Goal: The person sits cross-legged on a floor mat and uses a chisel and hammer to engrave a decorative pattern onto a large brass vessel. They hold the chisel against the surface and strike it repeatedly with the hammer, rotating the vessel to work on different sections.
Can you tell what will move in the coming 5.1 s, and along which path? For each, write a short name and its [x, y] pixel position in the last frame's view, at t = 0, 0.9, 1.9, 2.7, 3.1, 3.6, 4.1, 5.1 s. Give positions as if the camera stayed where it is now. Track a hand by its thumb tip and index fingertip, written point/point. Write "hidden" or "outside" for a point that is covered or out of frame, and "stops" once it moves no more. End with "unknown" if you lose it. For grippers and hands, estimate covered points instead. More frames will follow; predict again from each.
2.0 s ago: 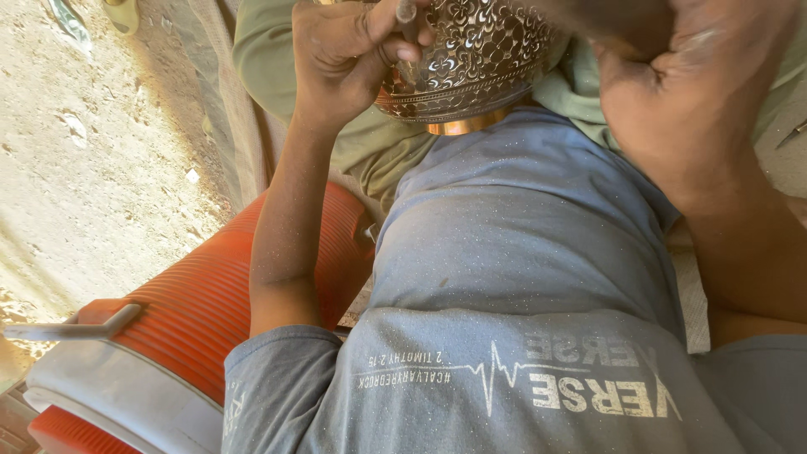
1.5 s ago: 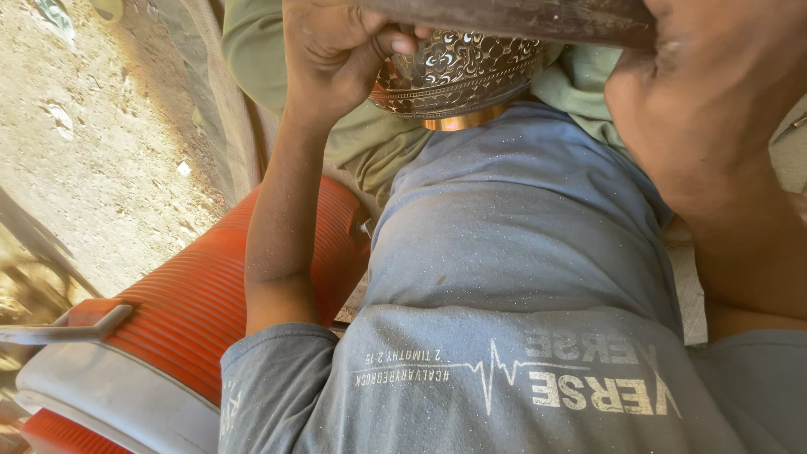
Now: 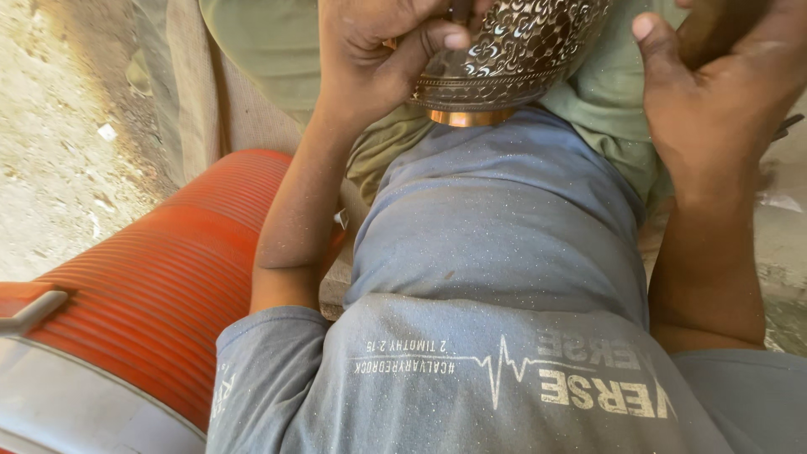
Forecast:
small steel chisel: [462, 13] [463, 20] [459, 29] [458, 27] [458, 28] [458, 28] [471, 45] [495, 76]
dark wooden hammer stick: [719, 28] [706, 8] [623, 31] [640, 40] [629, 44] [678, 42] [659, 52] [622, 71]
left hand: [472, 29]/outside [478, 36]/outside [472, 39]/[477, 1] [468, 36]/[477, 11] [466, 38]/[474, 19] [462, 41]/[469, 13] [474, 32]/[482, 17] [461, 91]/[502, 66]
right hand: [651, 54]/[703, 16] [661, 41]/[691, 54] [672, 72]/[677, 81] [702, 84]/[693, 51] [701, 84]/[690, 45] [693, 71]/[691, 35] [696, 23]/outside [610, 85]/[615, 72]

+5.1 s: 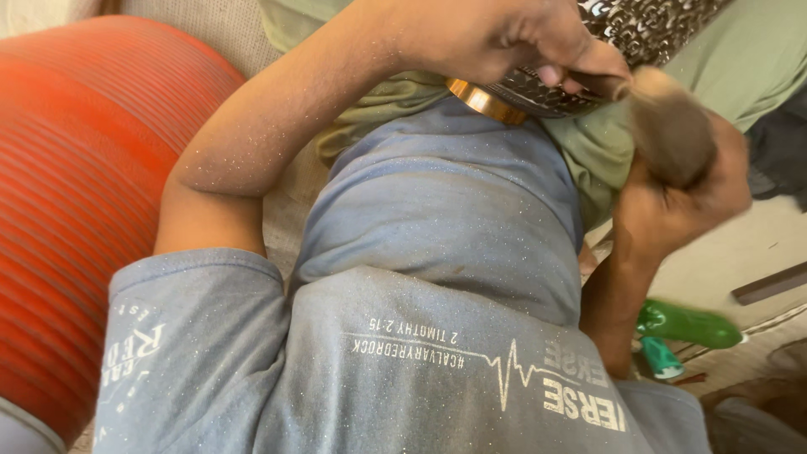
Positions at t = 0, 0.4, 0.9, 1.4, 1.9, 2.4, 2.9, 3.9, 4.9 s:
small steel chisel: [600, 86] [592, 84] [615, 52] [614, 51] [622, 49] [632, 45] [633, 45] [580, 34] [566, 32]
dark wooden hammer stick: [671, 129] [655, 124] [755, 126] [752, 101] [742, 123] [770, 100] [788, 111] [709, 35] [742, 90]
left hand: [544, 82]/[624, 80] [557, 85]/[628, 77] [565, 67]/[622, 39] [566, 66]/[631, 40] [570, 60]/[637, 37] [565, 56]/[646, 25] [568, 49]/[647, 35] [551, 34]/outside [559, 50]/[599, 20]
right hand: [640, 134]/[684, 129] [634, 143]/[675, 124] [670, 135]/[768, 100] [672, 127]/[736, 103] [661, 137]/[723, 113] [660, 133]/[758, 103] [657, 139]/[746, 110] [776, 87]/[781, 47] [761, 124]/[770, 60]

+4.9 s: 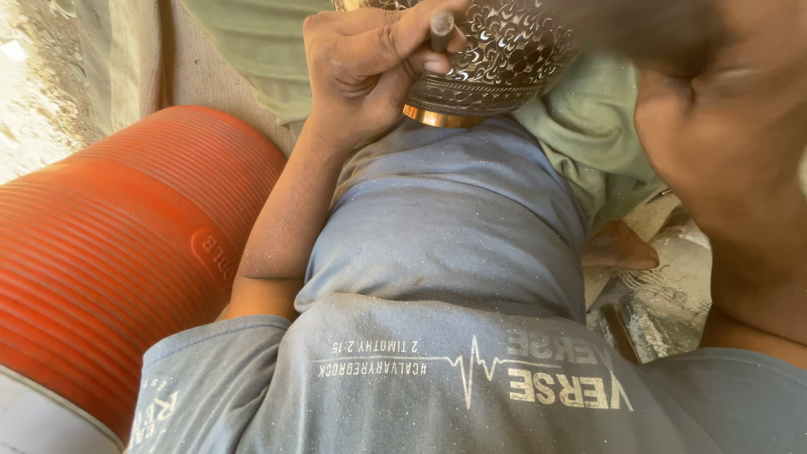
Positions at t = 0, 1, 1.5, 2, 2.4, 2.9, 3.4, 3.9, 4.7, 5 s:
small steel chisel: [440, 33] [431, 35] [432, 36] [443, 17] outside outside outside outside outside outside
dark wooden hammer stick: [656, 32] [690, 52] [591, 40] [701, 43] outside outside outside outside outside outside
left hand: [450, 49]/[457, 14] [450, 49]/[455, 6] [446, 42]/outside [442, 35]/outside [414, 15]/outside outside outside outside outside outside
right hand: [702, 61]/outside [703, 94]/[684, 25] [703, 106]/[686, 45] [719, 34]/outside [690, 42]/outside [644, 15]/outside unknown

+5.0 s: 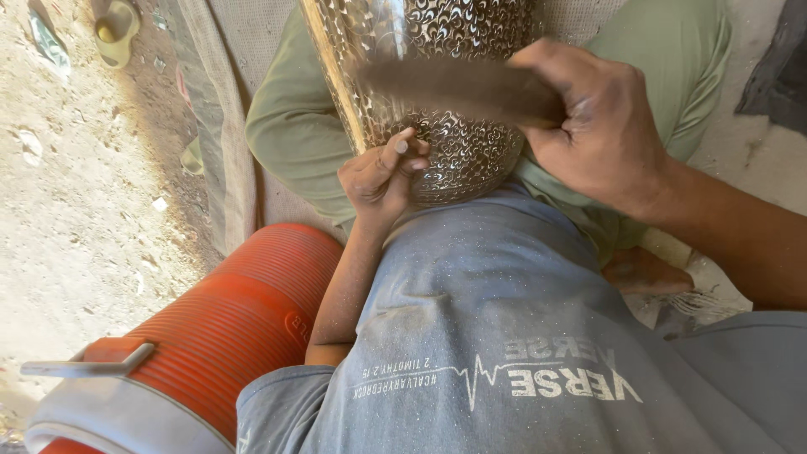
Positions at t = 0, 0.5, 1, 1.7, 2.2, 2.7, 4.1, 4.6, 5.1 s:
small steel chisel: [402, 149] [404, 143] [406, 136] [401, 143] [388, 169] [388, 164] [399, 166] [402, 158] [378, 177]
dark wooden hammer stick: [492, 91] [519, 112] [521, 86] [482, 114] [443, 137] [473, 87] [471, 147] [464, 132] [445, 114]
left hand: [419, 153]/[407, 133] [419, 150]/[411, 135] [418, 143]/[412, 117] [407, 152]/[396, 126] [390, 169]/[380, 149] [399, 168]/[386, 154] [412, 165]/[403, 145] [403, 165]/[401, 141] [387, 183]/[372, 166]
right hand: [526, 111]/[502, 86] [544, 103]/[526, 85] [541, 88]/[531, 82] [530, 126]/[508, 109] [471, 132]/[435, 109] [487, 125]/[462, 108] [527, 140]/[507, 133] [485, 132]/[466, 120] [501, 120]/[471, 104]

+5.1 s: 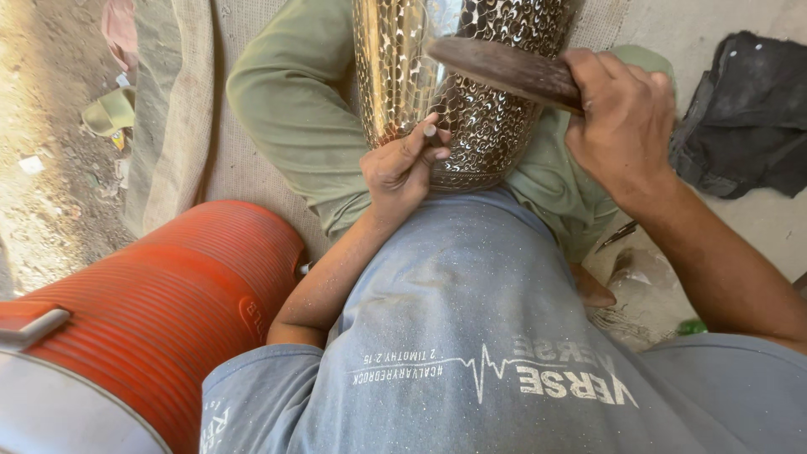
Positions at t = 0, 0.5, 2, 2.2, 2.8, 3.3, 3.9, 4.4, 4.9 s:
large engraved brass vessel: [460, 63] [460, 63] [460, 63] [460, 63] [460, 63] [455, 36] [473, 25] [480, 28] [480, 28]
small steel chisel: [429, 135] hidden [407, 143] [407, 143] [397, 134] [385, 117] [453, 101] [470, 91] [493, 91]
dark wooden hammer stick: [530, 76] [505, 95] [526, 72] [511, 88] [520, 1] [501, 76] [563, 72] [610, 34] [597, 56]
left hand: [428, 146]/[434, 117] [432, 142]/[429, 119] [404, 155]/[399, 129] [402, 154]/[399, 128] [407, 148]/[387, 118] [404, 135]/[383, 102] [449, 122]/[463, 83] [467, 111]/[479, 70] [497, 113]/[512, 72]
right hand: [585, 92]/[566, 67] [533, 86]/[497, 67] [525, 115]/[510, 94] [526, 116]/[508, 98] [466, 80]/[473, 38] [536, 104]/[534, 82] [542, 140]/[576, 97] [580, 84]/[581, 34] [608, 96]/[621, 51]

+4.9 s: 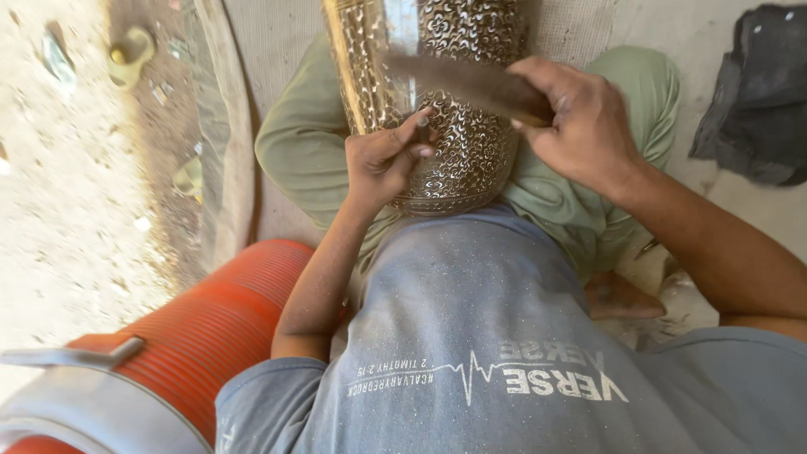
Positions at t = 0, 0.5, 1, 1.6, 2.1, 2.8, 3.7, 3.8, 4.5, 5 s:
small steel chisel: [421, 129] [428, 134] [427, 132] [429, 130] [432, 128] [417, 111] [403, 114] [403, 115] [394, 120] [384, 124]
dark wooden hammer stick: [492, 88] [519, 117] [515, 108] [521, 108] [532, 109] [505, 72] [474, 74] [498, 70] [475, 81] [513, 51]
left hand: [432, 145]/[429, 112] [434, 146]/[439, 125] [436, 149]/[438, 124] [435, 146]/[439, 118] [440, 141]/[443, 115] [428, 128]/[423, 91] [407, 131]/[403, 98] [407, 132]/[403, 97] [399, 137]/[397, 107] [388, 140]/[384, 111]
right hand: [515, 118]/[508, 81] [543, 117]/[534, 103] [543, 129]/[541, 103] [552, 126]/[553, 104] [556, 105]/[552, 100] [557, 106]/[543, 75] [502, 100]/[490, 71] [518, 99]/[498, 78] [501, 116]/[492, 89] [510, 118]/[497, 96]

